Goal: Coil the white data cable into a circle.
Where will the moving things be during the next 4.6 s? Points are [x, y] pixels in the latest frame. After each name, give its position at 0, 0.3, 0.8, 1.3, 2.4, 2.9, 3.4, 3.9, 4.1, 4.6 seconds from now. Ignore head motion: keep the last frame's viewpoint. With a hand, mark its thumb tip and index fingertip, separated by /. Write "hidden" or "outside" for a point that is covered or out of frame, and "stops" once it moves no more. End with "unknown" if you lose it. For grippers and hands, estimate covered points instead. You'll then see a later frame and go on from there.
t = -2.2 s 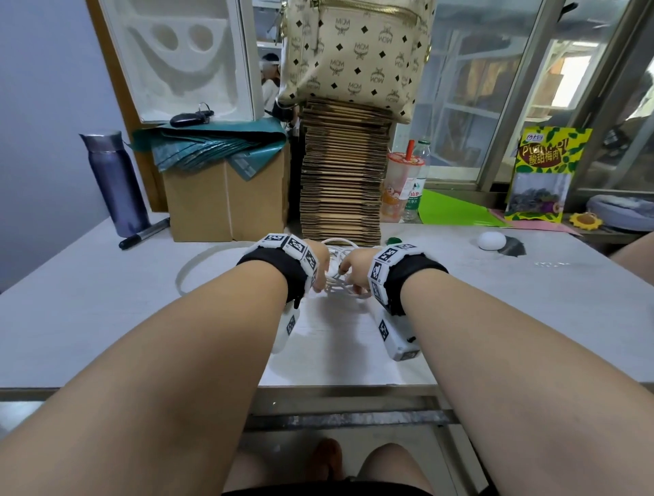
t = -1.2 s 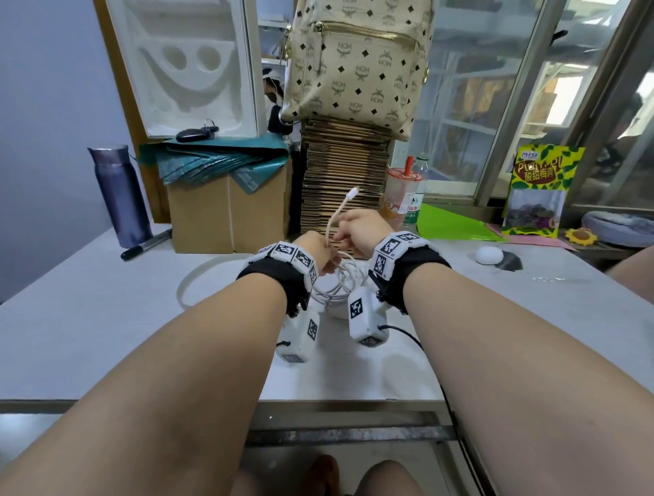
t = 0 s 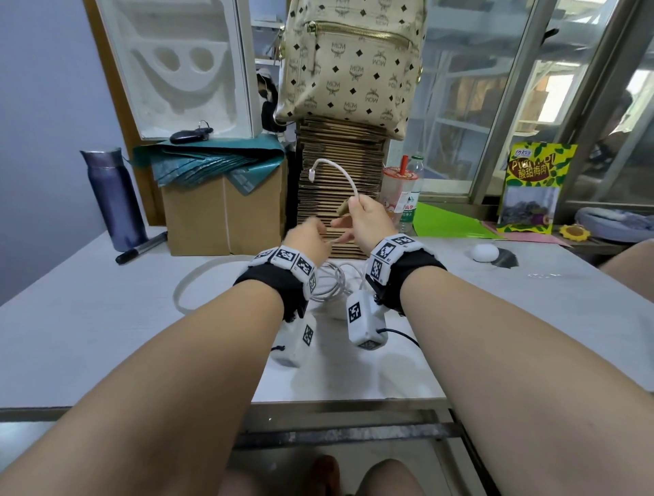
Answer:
white data cable: [333, 278] [330, 279] [323, 286] [328, 296] [340, 271] [335, 273] [337, 278] [336, 287] [333, 288] [333, 292]
left hand: [323, 242]/[324, 230] [328, 256]/[331, 245] [287, 266]/[283, 268] [340, 220]/[352, 212] [339, 228]/[344, 230] [328, 224]/[333, 234] [344, 221]/[324, 210] [342, 212]/[348, 213] [348, 217]/[337, 218] [356, 226]/[343, 241]
right hand: [352, 197]/[338, 213] [345, 204]/[333, 221] [365, 196]/[353, 203] [357, 219]/[352, 220] [357, 232]/[346, 232] [335, 234]/[333, 232] [345, 223]/[341, 222] [345, 231]/[325, 223] [341, 236]/[329, 228] [333, 253]/[328, 238]

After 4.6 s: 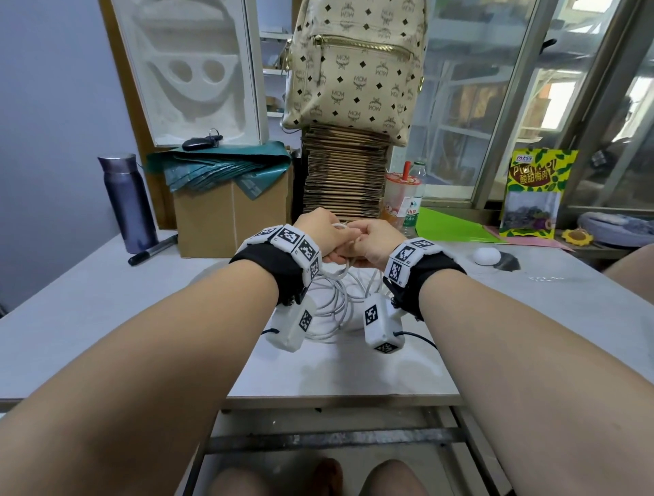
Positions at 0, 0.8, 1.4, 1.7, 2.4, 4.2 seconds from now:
white data cable: [337, 291] [336, 271] [331, 281] [330, 247] [326, 274] [318, 275]
left hand: [359, 228]/[347, 242] [302, 212]/[313, 215] [331, 208]/[335, 233] [289, 200]/[308, 219] [312, 245]/[304, 239] [298, 240]/[299, 236]
right hand: [337, 254]/[333, 240] [346, 211]/[341, 229] [345, 207]/[343, 226] [328, 221]/[323, 229] [340, 226]/[328, 236] [330, 246]/[327, 240]

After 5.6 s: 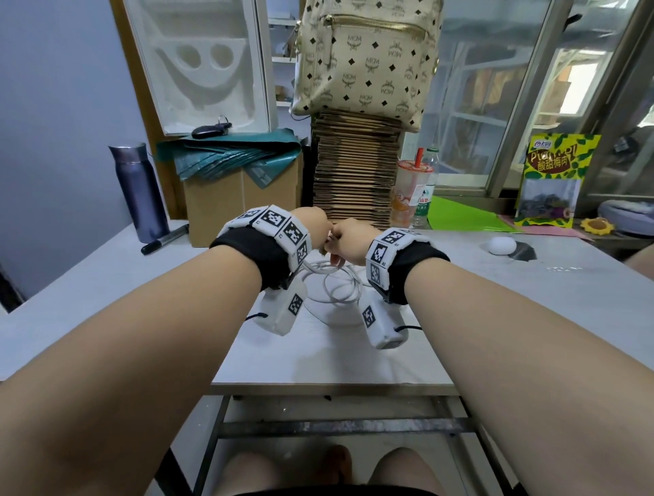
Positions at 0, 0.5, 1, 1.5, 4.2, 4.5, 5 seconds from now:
white data cable: [333, 278] [332, 263] [330, 254] [336, 268] [341, 254] [343, 259] [341, 268]
left hand: [319, 227]/[319, 217] [302, 182]/[305, 190] [306, 200]/[319, 218] [327, 224]/[325, 230] [319, 226]/[323, 229] [315, 221]/[299, 207] [336, 230]/[334, 219]
right hand: [327, 242]/[325, 253] [326, 218]/[332, 226] [344, 184]/[346, 199] [332, 194]/[337, 226] [329, 199]/[323, 210] [327, 204]/[324, 218] [321, 207]/[319, 227]

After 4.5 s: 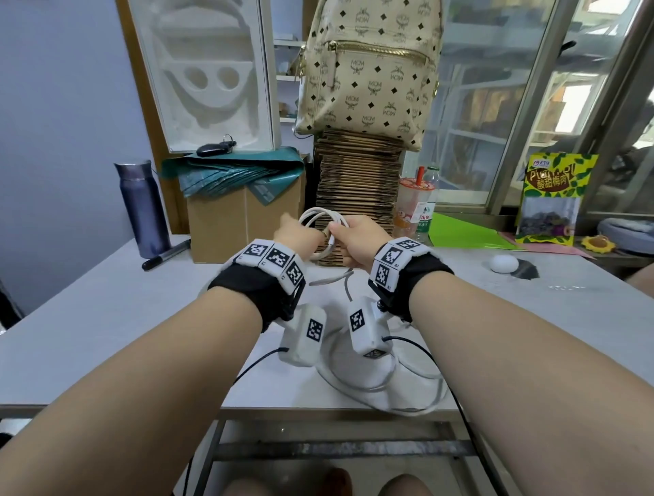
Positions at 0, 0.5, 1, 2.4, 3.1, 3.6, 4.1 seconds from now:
white data cable: [345, 278] [344, 288] [342, 287] [333, 270] [328, 278] [330, 283] [313, 231]
left hand: [318, 240]/[302, 225] [339, 250]/[337, 238] [338, 242]/[331, 244] [299, 198]/[308, 199] [304, 227]/[305, 206] [317, 221]/[308, 231] [275, 177]/[281, 190]
right hand: [331, 223]/[327, 237] [324, 226]/[322, 246] [340, 221]/[336, 237] [306, 243]/[304, 244] [326, 234]/[318, 245] [315, 259]/[319, 257] [307, 253]/[307, 284]

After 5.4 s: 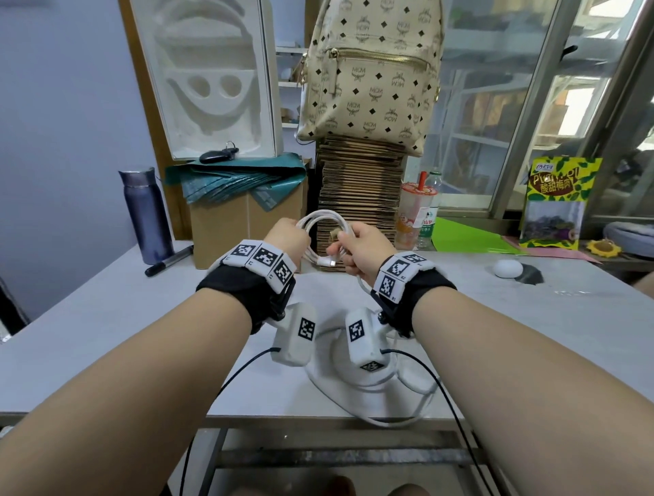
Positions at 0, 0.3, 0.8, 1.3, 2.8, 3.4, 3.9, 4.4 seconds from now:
white data cable: [332, 264] [328, 281] [336, 277] [332, 265] [334, 250] [335, 260] [340, 274] [341, 307]
left hand: [307, 240]/[314, 238] [323, 243]/[333, 240] [317, 219]/[322, 225] [305, 210]/[310, 212] [301, 220]/[312, 218] [309, 238]/[303, 237] [314, 257]/[309, 259] [341, 261]/[359, 245]
right hand: [342, 233]/[332, 237] [328, 251]/[320, 255] [333, 248]/[333, 248] [324, 238]/[336, 245] [345, 240]/[345, 241] [339, 243]/[339, 245] [345, 248]/[348, 251] [333, 280]/[340, 273]

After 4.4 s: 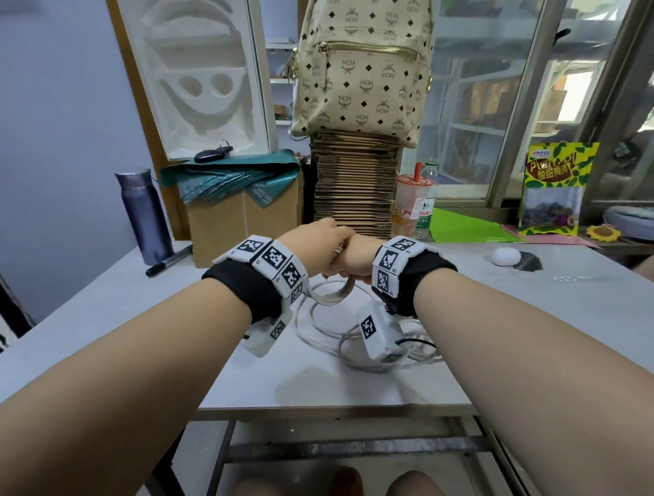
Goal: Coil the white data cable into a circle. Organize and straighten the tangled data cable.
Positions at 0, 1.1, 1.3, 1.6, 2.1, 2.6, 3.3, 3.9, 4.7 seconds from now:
white data cable: [337, 299] [345, 274] [347, 289] [354, 290] [356, 271] [355, 267] [339, 268] [352, 273] [363, 266]
left hand: [336, 253]/[354, 238] [316, 232]/[310, 237] [318, 229]/[324, 220] [319, 230]/[318, 237] [328, 214]/[329, 226] [318, 226]/[320, 237] [345, 283]/[338, 291] [317, 252]/[322, 263] [271, 248]/[284, 241]
right hand: [328, 272]/[335, 266] [337, 205]/[336, 218] [321, 219]/[331, 236] [332, 224]/[340, 235] [339, 234]/[343, 231] [337, 232]/[337, 227] [352, 209]/[345, 198] [373, 212]/[370, 206] [387, 216]/[381, 214]

